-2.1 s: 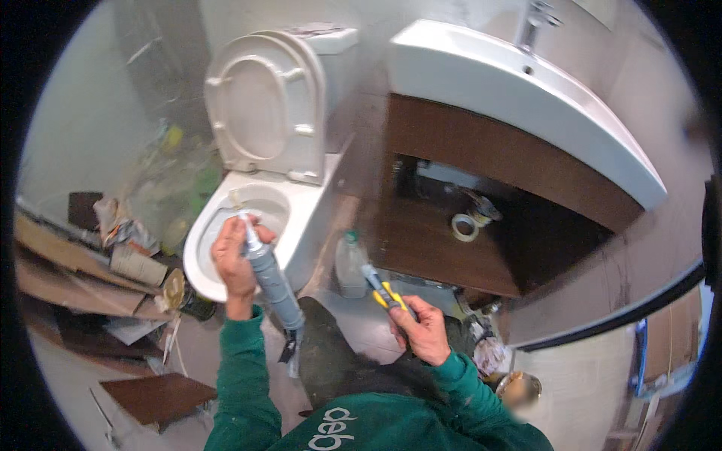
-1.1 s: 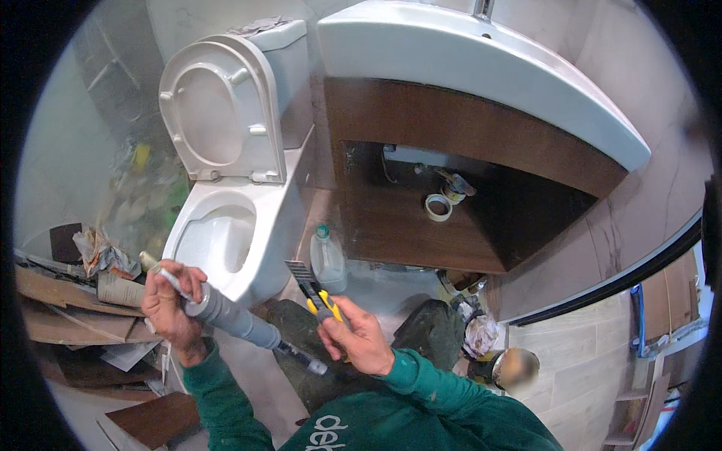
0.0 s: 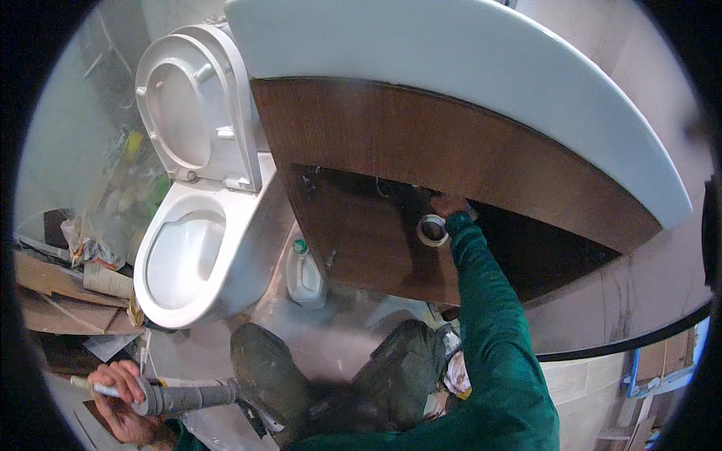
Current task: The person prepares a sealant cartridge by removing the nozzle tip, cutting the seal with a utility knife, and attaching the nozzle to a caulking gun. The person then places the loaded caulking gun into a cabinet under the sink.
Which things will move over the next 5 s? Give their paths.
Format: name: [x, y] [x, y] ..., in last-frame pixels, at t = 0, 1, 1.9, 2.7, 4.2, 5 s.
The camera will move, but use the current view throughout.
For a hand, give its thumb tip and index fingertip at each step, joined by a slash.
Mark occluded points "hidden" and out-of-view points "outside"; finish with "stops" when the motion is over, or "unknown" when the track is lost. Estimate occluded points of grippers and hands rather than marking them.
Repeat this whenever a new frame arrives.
caulking gun with grey sealant cartridge: [190, 398] [184, 391] [190, 383] [206, 386] [201, 380] [209, 382]
yellow and black utility knife: hidden hidden [174, 394] [193, 353] [217, 347] [192, 349]
left hand: [95, 390]/[107, 380] [101, 378]/[109, 361] [166, 313]/[185, 308] [186, 327]/[204, 313] [187, 312]/[210, 310] [194, 319]/[217, 312]
right hand: [441, 208]/[443, 198] [442, 186]/[446, 177] [245, 386]/[181, 325] [239, 367]/[172, 312] [285, 364]/[204, 319] [233, 366]/[171, 309]

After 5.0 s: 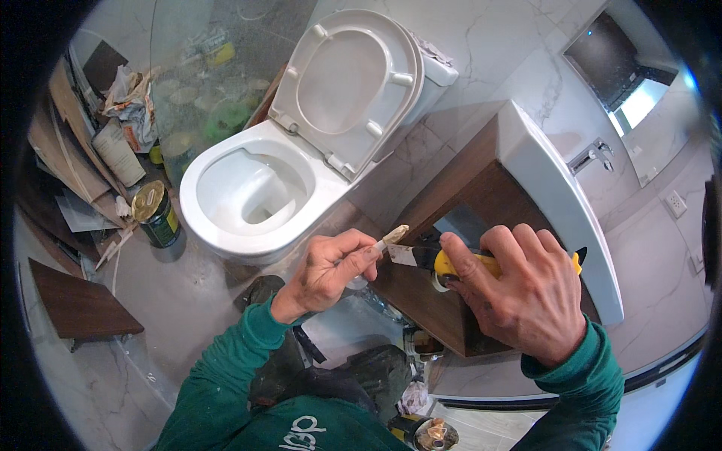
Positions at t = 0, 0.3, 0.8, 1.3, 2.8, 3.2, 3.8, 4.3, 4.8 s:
caulking gun with grey sealant cartridge: [325, 309] [324, 303] [323, 306] [323, 307] [339, 312] [341, 306] [331, 277] [331, 288] [304, 297]
yellow and black utility knife: [469, 264] [470, 256] [469, 258] [469, 259] [446, 268] [451, 279] stops
left hand: [371, 249]/[379, 254] [372, 245]/[380, 250] [372, 246]/[379, 250] [373, 248]/[379, 250] [311, 255]/[312, 252] [317, 261]/[315, 249] [349, 231]/[357, 206] [325, 218]/[324, 197] [274, 223]/[278, 206]
right hand: [475, 281]/[455, 237] [478, 277]/[457, 232] [477, 280]/[456, 233] [478, 280]/[458, 236] [430, 274]/[438, 276] [415, 276]/[421, 272] [291, 282]/[314, 244] [294, 289]/[325, 256] [270, 307]/[290, 266]

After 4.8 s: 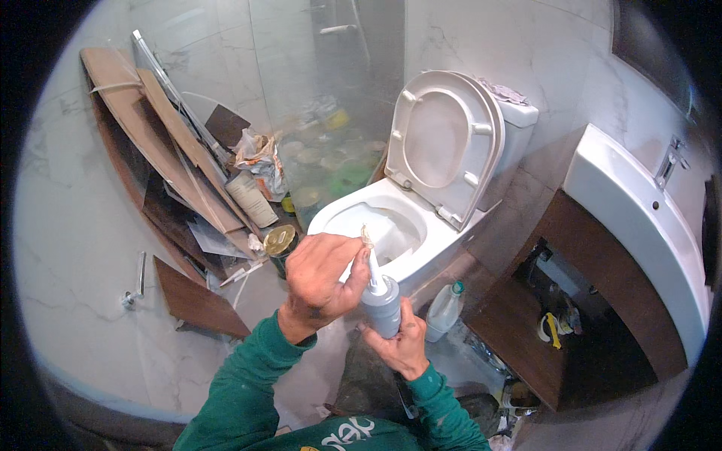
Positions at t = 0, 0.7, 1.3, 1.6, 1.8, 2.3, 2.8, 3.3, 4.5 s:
caulking gun with grey sealant cartridge: [385, 317] [361, 320] [357, 312] [358, 309] [354, 308] [356, 311] [360, 362] [402, 425] [461, 382]
left hand: [361, 254]/[361, 241] [329, 257]/[338, 240] [319, 246]/[327, 235] [322, 245]/[327, 236] [318, 241]/[319, 236] [320, 247]/[320, 242] [293, 361]/[297, 349] [305, 426]/[301, 418] [397, 330]/[402, 326]
right hand: [361, 326]/[384, 297] [341, 330]/[359, 298] [337, 315]/[360, 288] [339, 313]/[362, 286] [336, 312]/[358, 285] [336, 319]/[356, 287] [347, 382]/[345, 344] [403, 436]/[400, 409] [444, 405]/[469, 370]

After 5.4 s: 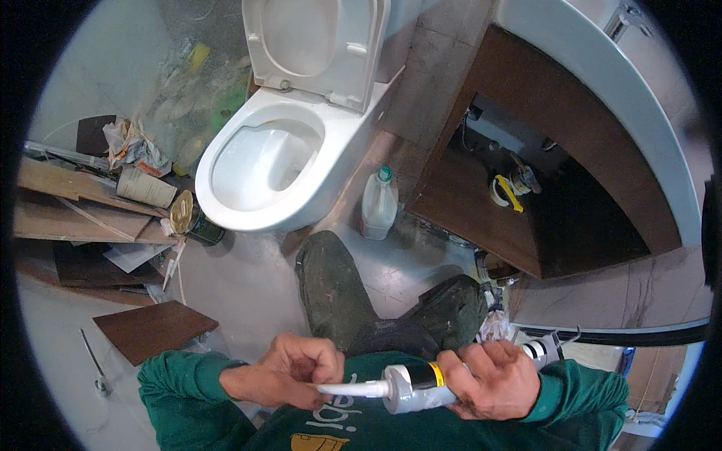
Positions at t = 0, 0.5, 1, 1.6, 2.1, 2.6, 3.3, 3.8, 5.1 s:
caulking gun with grey sealant cartridge: [442, 383] [323, 301] [313, 321] [320, 298] [287, 306] [291, 308] [296, 315] [301, 323] [299, 311]
yellow and black utility knife: [509, 193] [509, 193] [503, 183] [488, 247] [362, 246] [373, 217] [408, 216] [393, 239] [380, 235]
left hand: [326, 406]/[312, 383] [131, 335]/[201, 299] [265, 273]/[290, 290] [318, 228]/[335, 248] [284, 224]/[310, 223] [311, 222]/[324, 222] [334, 234]/[331, 232] [347, 240]/[340, 227] [350, 250]/[339, 230]
right hand: [449, 391]/[440, 355] [344, 304]/[346, 244] [490, 193]/[502, 188] [484, 252]/[485, 238] [363, 267]/[355, 218] [383, 238]/[364, 192] [407, 236]/[397, 171] [396, 258]/[385, 210] [384, 257]/[374, 211]

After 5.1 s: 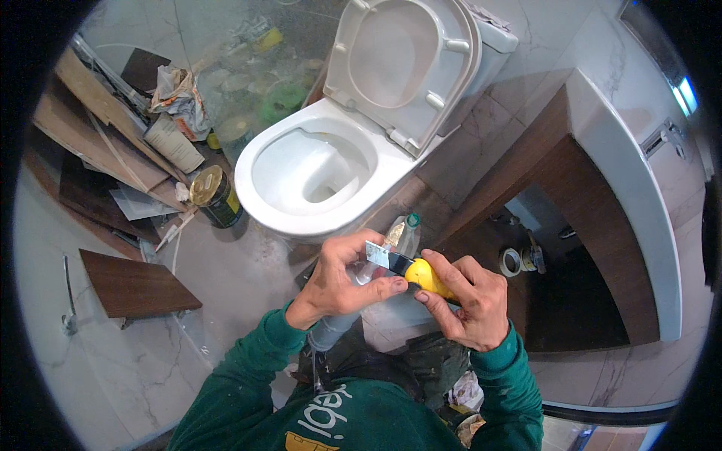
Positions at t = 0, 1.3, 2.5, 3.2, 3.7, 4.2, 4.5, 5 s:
yellow and black utility knife: [430, 278] [434, 281] [447, 286] [438, 279] [454, 276] [422, 302] [435, 291] [449, 283]
left hand: [399, 284]/[392, 263] [404, 283]/[398, 269] [401, 290]/[387, 267] [402, 279]/[395, 276] [408, 280]/[393, 287] [391, 306]/[391, 272] [401, 297]/[402, 274] [412, 283]/[400, 277]
right hand: [422, 297]/[429, 256] [424, 298]/[434, 253] [435, 302]/[445, 263] [431, 296]/[439, 253] [465, 282]/[485, 242] [418, 321]/[424, 277] [425, 312]/[433, 268] [443, 299]/[459, 253]

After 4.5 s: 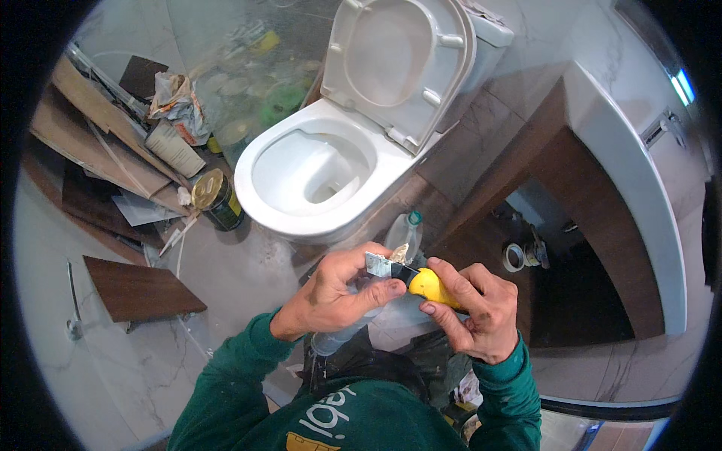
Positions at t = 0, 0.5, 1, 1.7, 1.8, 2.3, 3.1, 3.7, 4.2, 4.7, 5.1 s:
yellow and black utility knife: [434, 288] [448, 279] [437, 285] [445, 289] [445, 285] [446, 289] [439, 297] [461, 318] [463, 304] [468, 300] [473, 307]
left hand: [399, 295]/[400, 271] [410, 280]/[399, 275] [406, 299]/[401, 264] [410, 284]/[401, 277] [412, 283]/[405, 273] [412, 290]/[407, 275] [386, 299]/[387, 268] [390, 316]/[399, 267] [420, 306]/[421, 273] [425, 296]/[418, 281] [404, 296]/[402, 270]
right hand: [424, 309]/[431, 264] [443, 295]/[457, 249] [428, 306]/[436, 264] [435, 305]/[447, 265] [436, 305]/[447, 264] [436, 306]/[451, 267] [429, 314]/[440, 275] [441, 332]/[453, 289] [453, 325]/[465, 281] [467, 310]/[485, 268] [461, 322]/[474, 281]

